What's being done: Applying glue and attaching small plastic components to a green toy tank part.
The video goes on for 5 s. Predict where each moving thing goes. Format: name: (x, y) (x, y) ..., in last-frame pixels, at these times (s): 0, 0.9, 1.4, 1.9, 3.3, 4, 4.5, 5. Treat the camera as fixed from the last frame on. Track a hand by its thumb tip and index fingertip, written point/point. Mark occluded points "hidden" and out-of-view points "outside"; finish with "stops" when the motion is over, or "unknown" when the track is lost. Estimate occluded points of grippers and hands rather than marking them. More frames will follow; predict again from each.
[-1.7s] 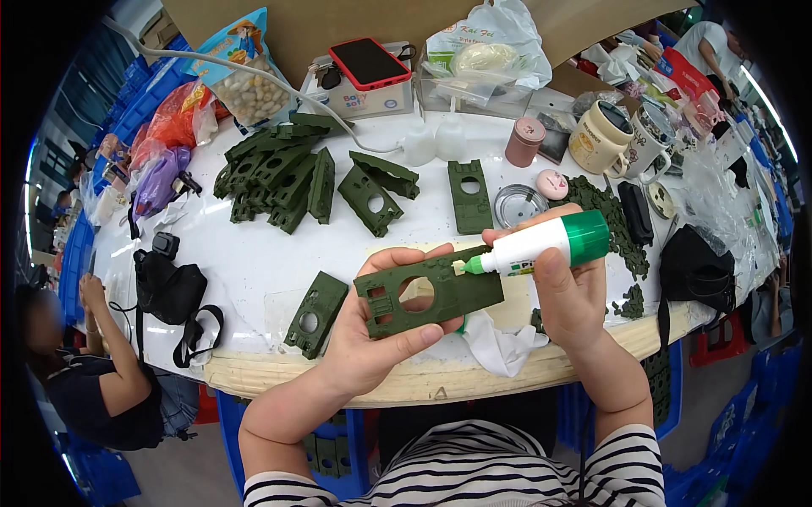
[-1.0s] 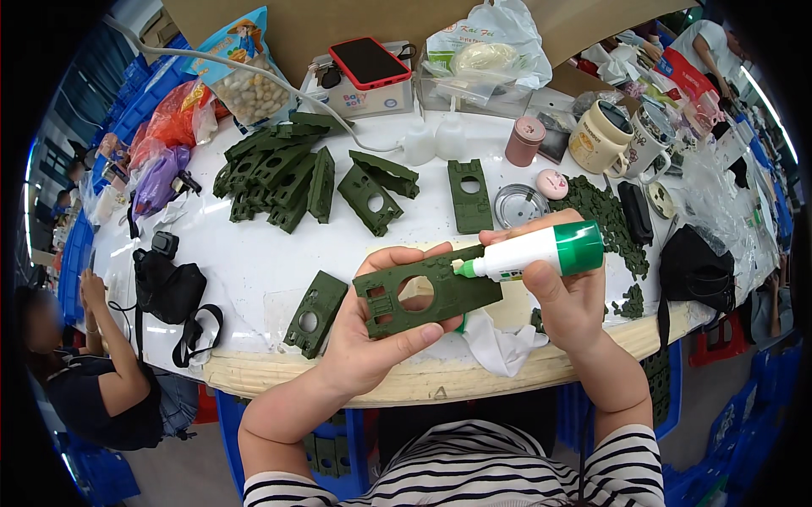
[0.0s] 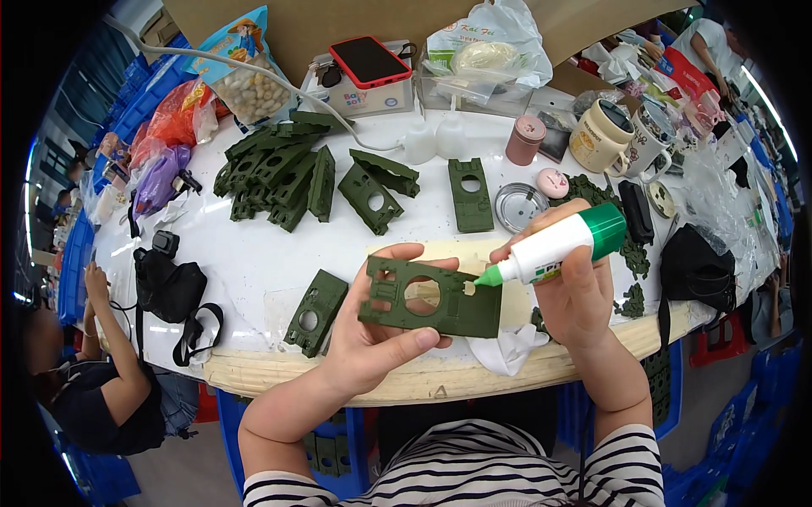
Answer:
white and green glue bottle: (558, 246) (527, 265) (527, 268) (526, 268) (526, 273) (567, 244) (554, 244) (552, 250)
green toy tank hull: (431, 299) (462, 337) (462, 338) (463, 338) (462, 337) (456, 324) (456, 328) (459, 332)
left hand: (431, 333)/(422, 256) (444, 330)/(478, 299) (445, 333)/(480, 304) (446, 337)/(479, 295) (440, 326)/(475, 292) (436, 323)/(467, 280) (444, 341)/(466, 271) (447, 345)/(470, 285)
right hand: (583, 252)/(539, 228) (528, 290)/(511, 244) (524, 294)/(508, 244) (506, 295)/(503, 250) (508, 304)/(498, 260) (591, 251)/(544, 223) (546, 258)/(523, 225) (546, 270)/(522, 235)

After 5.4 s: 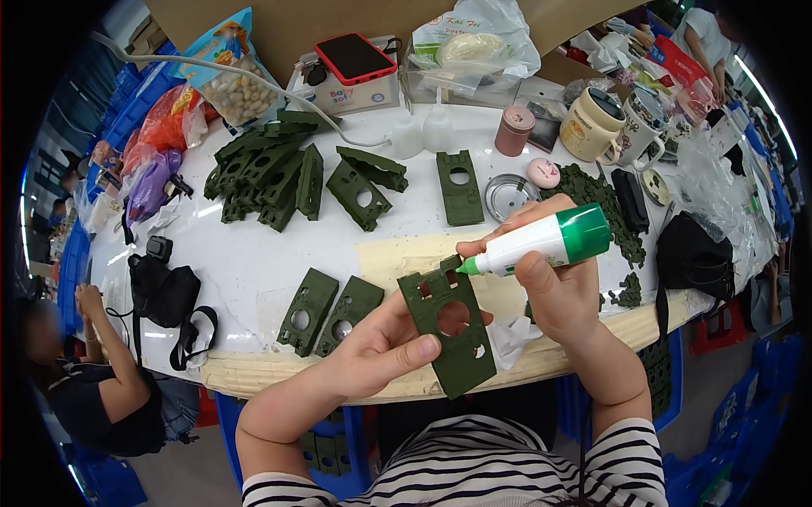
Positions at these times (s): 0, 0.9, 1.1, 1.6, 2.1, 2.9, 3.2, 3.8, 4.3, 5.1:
white and green glue bottle: (540, 242) (540, 248) (539, 247) (542, 244) (568, 202) (542, 222) (532, 224) (541, 224) (547, 208) (522, 244)
green toy tank hull: (449, 326) (447, 324) (446, 324) (447, 324) (275, 252) (279, 298) (280, 304) stops
green toy tank hull: (359, 195) (359, 195) (359, 195) (359, 195) (359, 195) (359, 195) (359, 195) (351, 190) (364, 233) (428, 309)
right hand: (527, 262)/(511, 228) (526, 270)/(514, 231) (522, 273)/(513, 232) (534, 259)/(517, 227) (585, 191)/(547, 185) (549, 214)/(517, 205) (540, 219)/(511, 205) (553, 215)/(516, 206) (561, 196)/(519, 190) (514, 262)/(493, 232)

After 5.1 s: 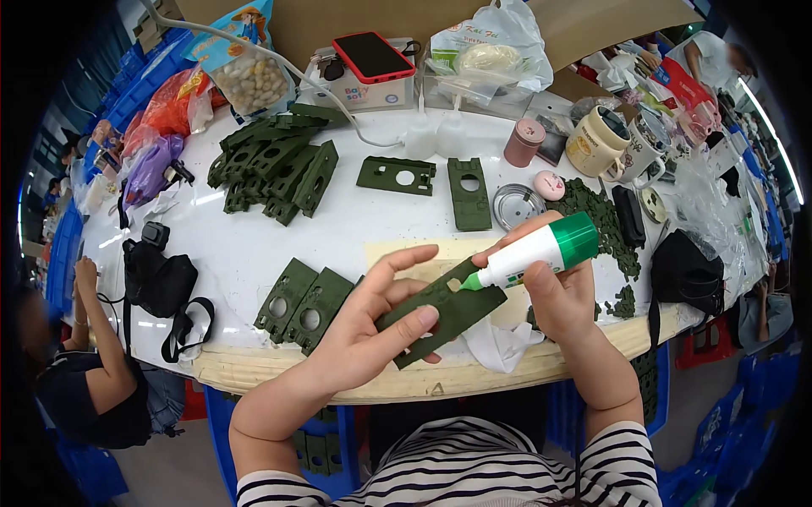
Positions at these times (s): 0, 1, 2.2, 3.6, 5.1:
white and green glue bottle: (537, 252) (541, 248) (540, 249) (542, 250) (562, 245)
left hand: (432, 311)/(432, 257) (437, 336)/(433, 262) unknown
right hand: (531, 268)/(508, 239) (531, 266)/(516, 231) (531, 265)/(515, 231) (538, 268)/(513, 237) (571, 261)/(534, 233)

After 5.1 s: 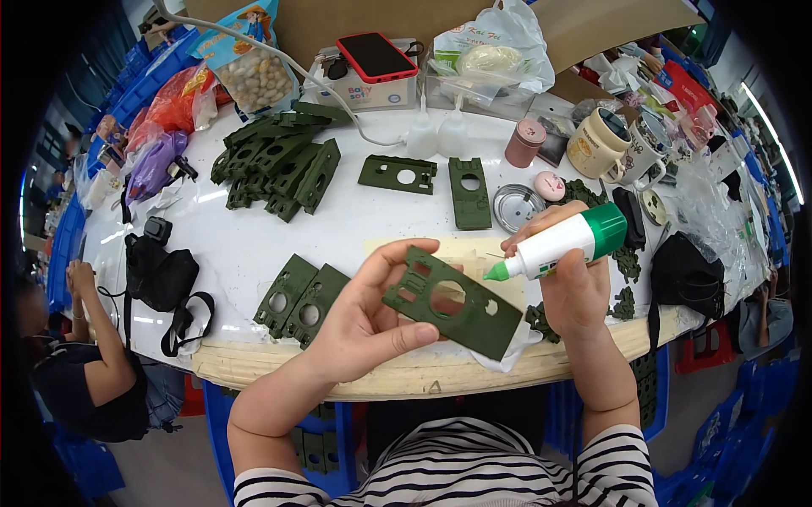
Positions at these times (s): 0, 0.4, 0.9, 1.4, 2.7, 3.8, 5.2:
white and green glue bottle: (561, 243) (520, 278) (513, 281) (510, 280) (516, 272) (510, 278) hidden
green toy tank hull: (453, 304) (466, 347) stops
left hand: (438, 329)/(429, 240) (445, 344)/(460, 274) (442, 348)/(459, 281) (442, 349)/(459, 280) (447, 342)/(464, 274) (446, 340)/(464, 278) (446, 343)/(465, 281)
right hand: (569, 258)/(533, 231) (495, 312)/(485, 268) (486, 317)/(478, 273) (486, 314)/(481, 268) (504, 298)/(492, 255) (491, 305)/(479, 269) unknown

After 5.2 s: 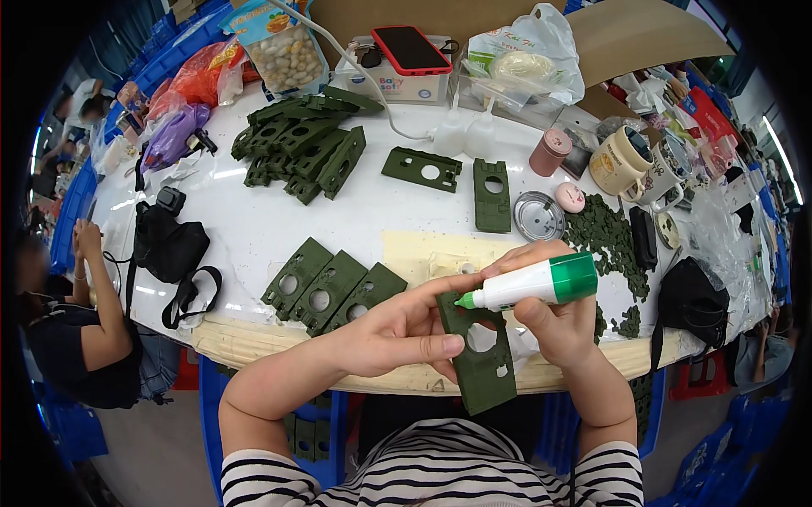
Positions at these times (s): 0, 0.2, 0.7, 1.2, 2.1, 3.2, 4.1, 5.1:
white and green glue bottle: hidden (531, 284) (538, 280) (532, 288) (572, 265) (563, 269) (564, 272) (591, 226)
green toy tank hull: (478, 350) (478, 350) (478, 349) (478, 349) (469, 349) hidden (471, 346) (245, 228)

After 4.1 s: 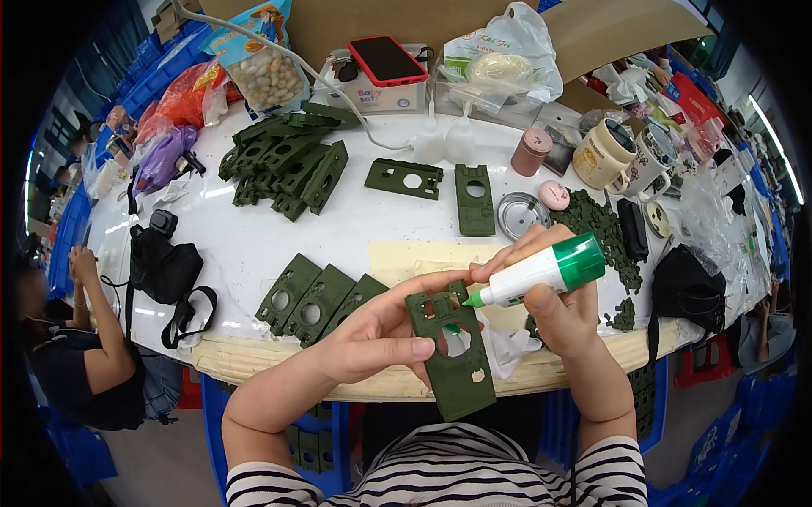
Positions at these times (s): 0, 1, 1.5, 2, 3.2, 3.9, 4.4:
white and green glue bottle: (540, 273) (570, 223) (430, 376) (408, 364) stops
green toy tank hull: (453, 351) (235, 247) (251, 270) (243, 265) stops
green toy tank hull: (357, 304) (357, 304) (357, 304) (357, 304) (428, 342) (392, 254) (395, 247)
left hand: (437, 346)/(466, 280) (238, 263)/(196, 238) (252, 283)/(226, 276) (340, 352)/(311, 300) (404, 367)/(399, 351) (400, 289)/(408, 209) (395, 267)/(406, 207)
right hand: (530, 295)/(513, 262) (601, 213)/(558, 202) (449, 378)/(414, 367) (428, 374)/(401, 346) (454, 372)/(461, 301) (556, 261)/(564, 250) (574, 242)/(579, 239)

